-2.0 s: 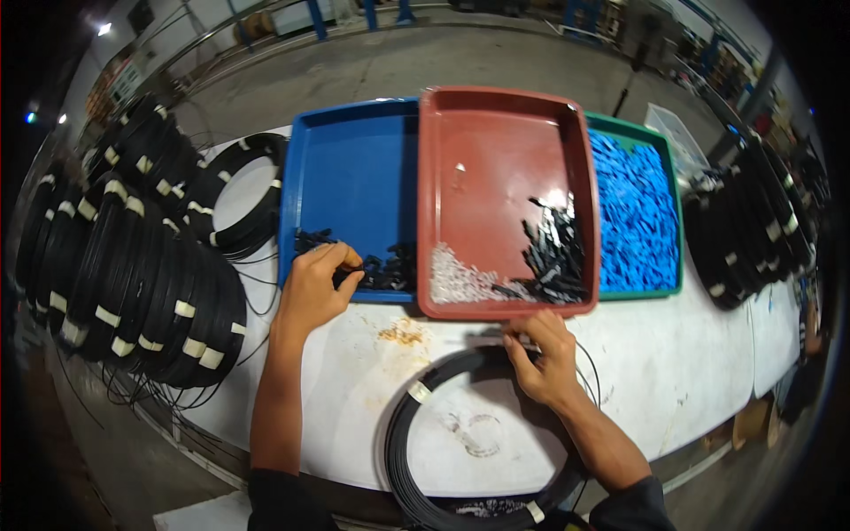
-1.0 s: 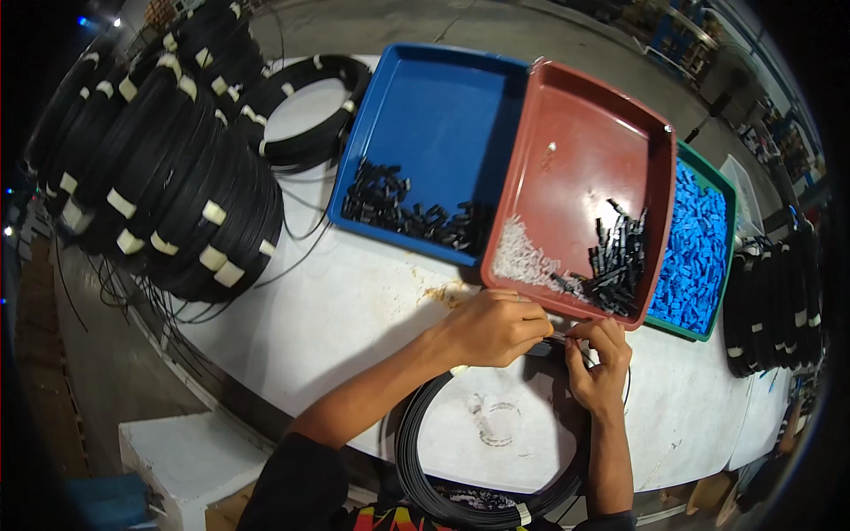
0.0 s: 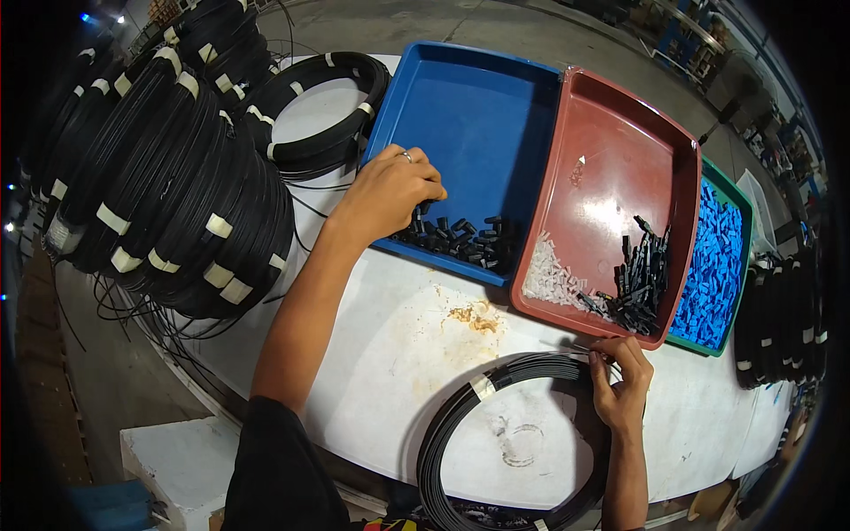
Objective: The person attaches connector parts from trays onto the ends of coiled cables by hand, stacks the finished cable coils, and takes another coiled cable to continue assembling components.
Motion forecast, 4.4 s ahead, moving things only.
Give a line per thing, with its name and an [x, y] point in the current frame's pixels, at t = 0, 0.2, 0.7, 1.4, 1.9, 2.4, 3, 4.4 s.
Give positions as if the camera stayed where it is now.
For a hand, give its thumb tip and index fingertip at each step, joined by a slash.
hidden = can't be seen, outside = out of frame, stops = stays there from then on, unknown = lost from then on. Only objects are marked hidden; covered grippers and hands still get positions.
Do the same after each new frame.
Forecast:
coiled black cable: [515, 445] [514, 446] [514, 444] [533, 452] [532, 453] [540, 455] [539, 457] [548, 452]
short black connector boot: hidden hidden hidden [590, 309] [587, 320] [594, 341] [591, 346] hidden
left hand: [413, 195]/[438, 195] [403, 179]/[424, 176] [435, 223]/[448, 220] [599, 303]/[612, 299] [584, 327]/[597, 304] [586, 347]/[594, 322] [584, 354]/[592, 335] [577, 297]/[588, 285]
right hand: [598, 354]/[598, 351] [595, 356]/[595, 352] [592, 358]/[594, 353] [592, 365]/[595, 362] [624, 345]/[626, 343] [620, 363]/[622, 364] [619, 365]/[622, 364] [589, 386]/[593, 378]

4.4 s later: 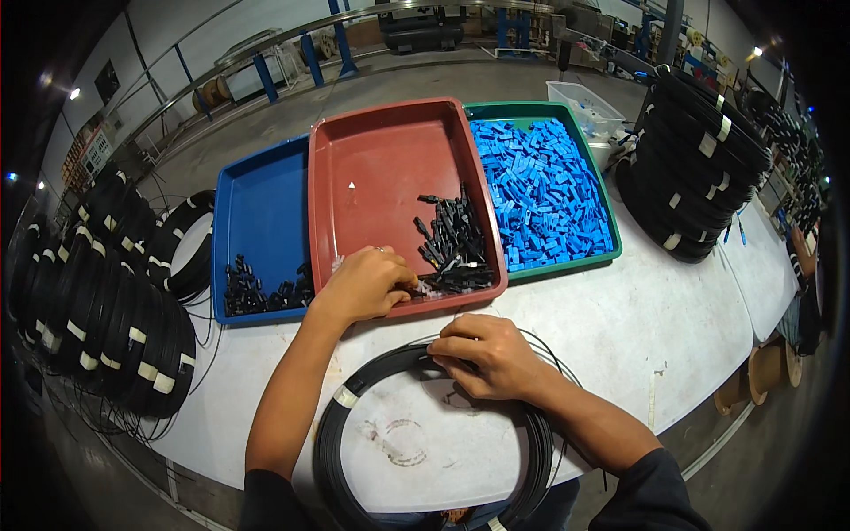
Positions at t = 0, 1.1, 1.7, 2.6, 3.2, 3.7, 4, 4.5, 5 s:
coiled black cable: [433, 441] [435, 431] [433, 432] [432, 447] [432, 456] stops
long black connector body: hidden hidden hidden [396, 288] [409, 344] [418, 347] [412, 344] [415, 347] [410, 339]
left hand: [407, 292]/[412, 278] [425, 291]/[421, 279] [398, 226]/[408, 215] [403, 305]/[394, 278] [427, 342]/[412, 337] [423, 353]/[428, 333] [419, 348]/[423, 326] [421, 351]/[426, 328] [423, 346]/[404, 318]
right hand: [441, 361]/[437, 351] [446, 358]/[440, 348] [445, 359]/[439, 348] [441, 349]/[433, 338] [445, 363]/[429, 350] [447, 358]/[436, 346] [447, 358]/[436, 345] [449, 353]/[440, 342] [454, 340]/[444, 330]

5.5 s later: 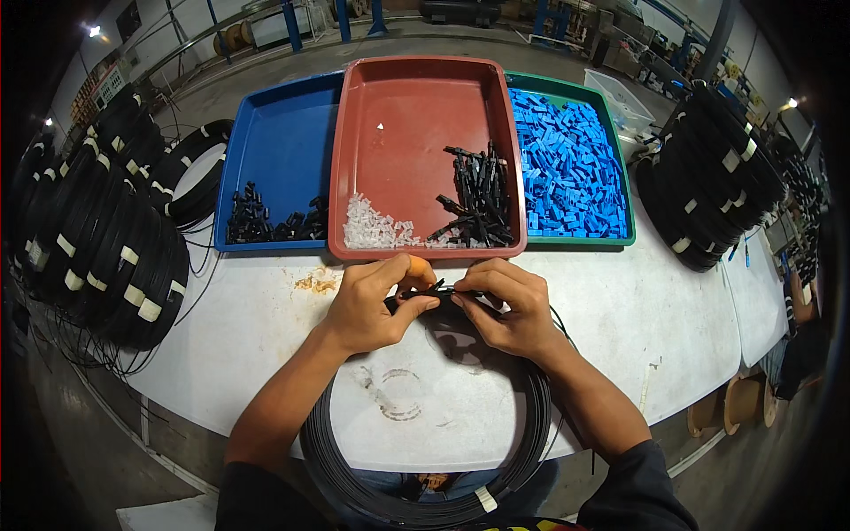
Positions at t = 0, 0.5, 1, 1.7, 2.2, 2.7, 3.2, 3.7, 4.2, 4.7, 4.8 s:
long black connector body: [426, 293] [430, 295] [441, 301] [436, 308] [441, 293] [443, 303] stops
left hand: [434, 300]/[425, 279] [436, 303]/[434, 285] [437, 311]/[439, 295] [431, 312]/[432, 303] [427, 303]/[426, 290] [435, 314]/[434, 296] [433, 313]/[432, 314] [436, 315]/[430, 314] [437, 318]/[432, 318] stops
right hand: [461, 299]/[460, 286] [460, 303]/[463, 294] [457, 308]/[465, 302] [453, 314]/[457, 307] [467, 301]/[468, 287] [462, 311]/[458, 300] [460, 309]/[459, 299] [461, 311]/[457, 294] [457, 317]/[457, 301] stops

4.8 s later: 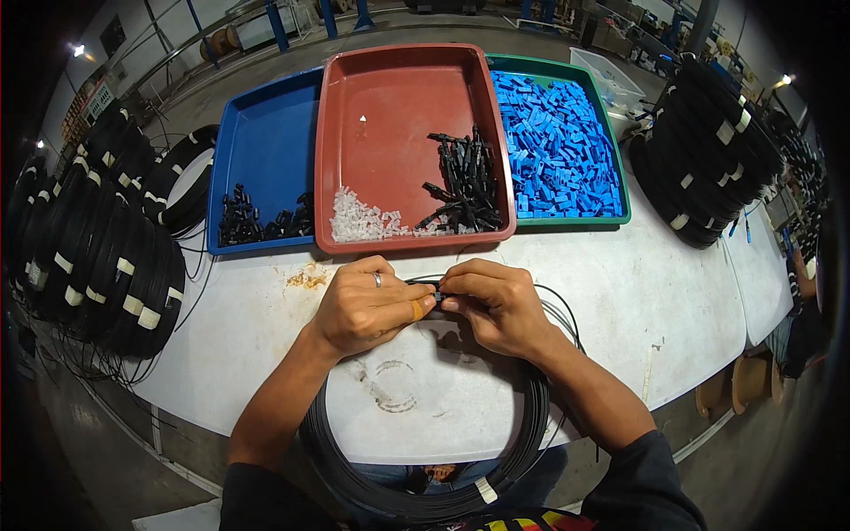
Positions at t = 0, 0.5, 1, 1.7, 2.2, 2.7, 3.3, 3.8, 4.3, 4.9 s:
coiled black cable: [425, 404] [423, 405] [426, 403] [423, 395] [419, 391] [415, 379] [413, 373] [416, 377] [420, 392] [423, 400]
long black connector body: [437, 296] [417, 282] [424, 282] [419, 301] [420, 302] [427, 303] [430, 307] [429, 301] [426, 297] [441, 268]
small clear plastic cap: hidden hidden hidden hidden hidden hidden hidden hidden [378, 193] [409, 263]
left hand: [430, 309]/[427, 307] [416, 291]/[418, 254] [416, 292]/[412, 238] [319, 220]/[324, 205] [381, 218]/[400, 211] [351, 200]/[360, 196] [368, 220]/[381, 220] [371, 225]/[377, 223] [373, 201]/[377, 194] [400, 267]/[401, 253]
right hand: [448, 306]/[444, 288] [459, 296]/[439, 277] [459, 300]/[426, 271] [453, 308]/[435, 288] [452, 306]/[438, 290] [454, 308]/[442, 290] [455, 312]/[445, 292] [454, 307]/[445, 290] [450, 302]/[445, 287] [456, 278]/[454, 261]

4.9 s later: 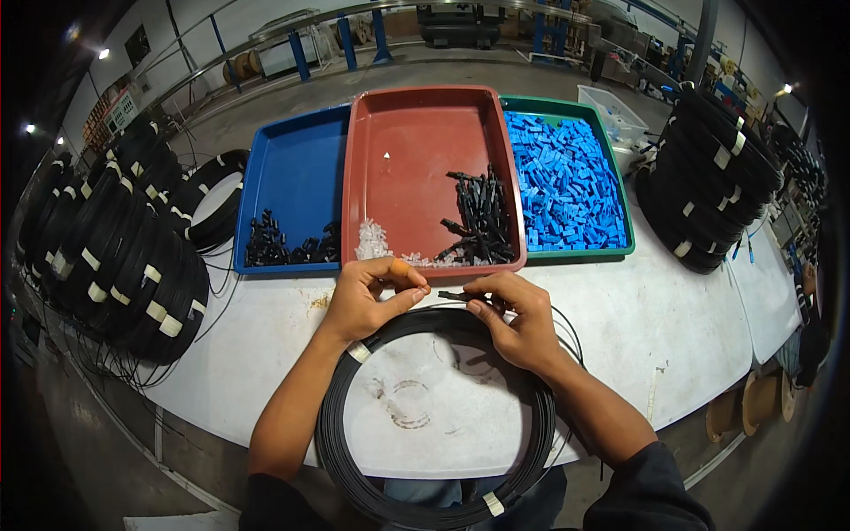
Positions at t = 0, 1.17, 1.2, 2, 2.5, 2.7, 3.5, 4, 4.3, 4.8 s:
coiled black cable: [436, 417] [436, 419] [435, 420] [435, 420] [437, 421] [438, 420] [442, 416] [457, 396] [463, 384] [456, 399]
long black connector body: [457, 296] [451, 312] [450, 312] [452, 327] [449, 327] [448, 326] hidden hidden hidden hidden
small clear plastic cap: [428, 291] [434, 313] [435, 314] hidden hidden hidden hidden hidden hidden hidden
left hand: [420, 294]/[420, 282] [428, 318]/[429, 308] [430, 319]/[430, 309] [432, 352]/[444, 325] [434, 362]/[437, 329] [433, 358]/[437, 329] [336, 272]/[383, 270] [562, 232]/[572, 219] [589, 223]/[589, 213] [560, 204]/[565, 188]
right hand: [470, 306]/[469, 290] [473, 318]/[470, 305] [473, 317]/[469, 305] [475, 332]/[466, 323] [474, 332]/[463, 323] [470, 331]/[461, 322] [432, 322]/[430, 315] [435, 341]/[434, 330] [438, 338]/[437, 327] [444, 335]/[444, 327]

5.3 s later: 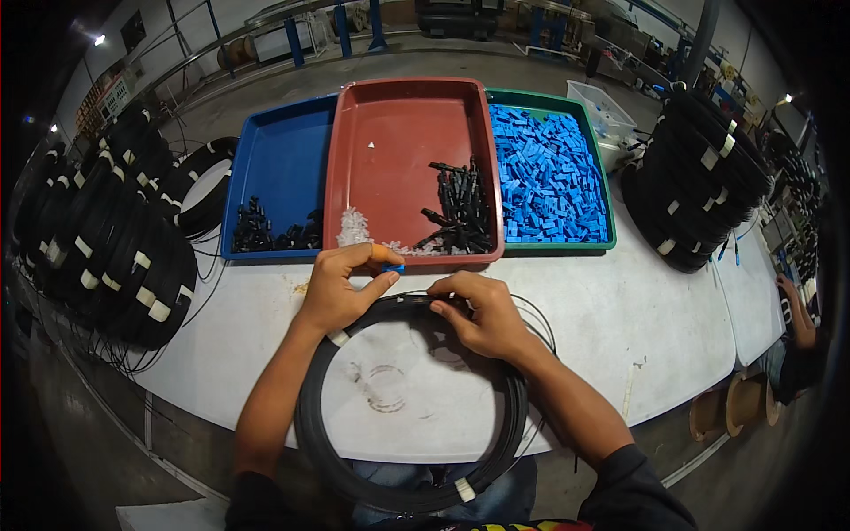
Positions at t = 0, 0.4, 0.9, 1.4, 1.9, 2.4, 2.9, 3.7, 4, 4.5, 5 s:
long black connector body: [420, 300] [420, 299] [417, 302] [419, 309] [420, 305] [420, 304] [419, 302] [423, 307] [425, 308] [422, 322] [422, 325]
blue connector housing: [393, 268] [393, 287] [390, 299] [399, 310] [396, 304] [398, 303] [397, 303] [399, 307] [400, 311] [396, 321] [396, 325]
left hand: [394, 278]/[396, 262] [394, 296]/[397, 278] [398, 307]/[396, 291] [400, 315]/[401, 300] [399, 311]/[399, 295] [404, 312]/[399, 282] [403, 313]/[396, 294] [405, 320]/[398, 281] [405, 323]/[398, 286] [403, 330]/[405, 293] [402, 335]/[410, 293]
right hand: [435, 308]/[433, 296] [443, 307]/[440, 294] [444, 314]/[432, 301] [445, 327]/[421, 308] [450, 324]/[425, 303] [448, 322]/[425, 306] [455, 322]/[429, 298] [438, 319]/[438, 306] [449, 314]/[447, 300] [442, 334]/[444, 324] [444, 339]/[446, 329]

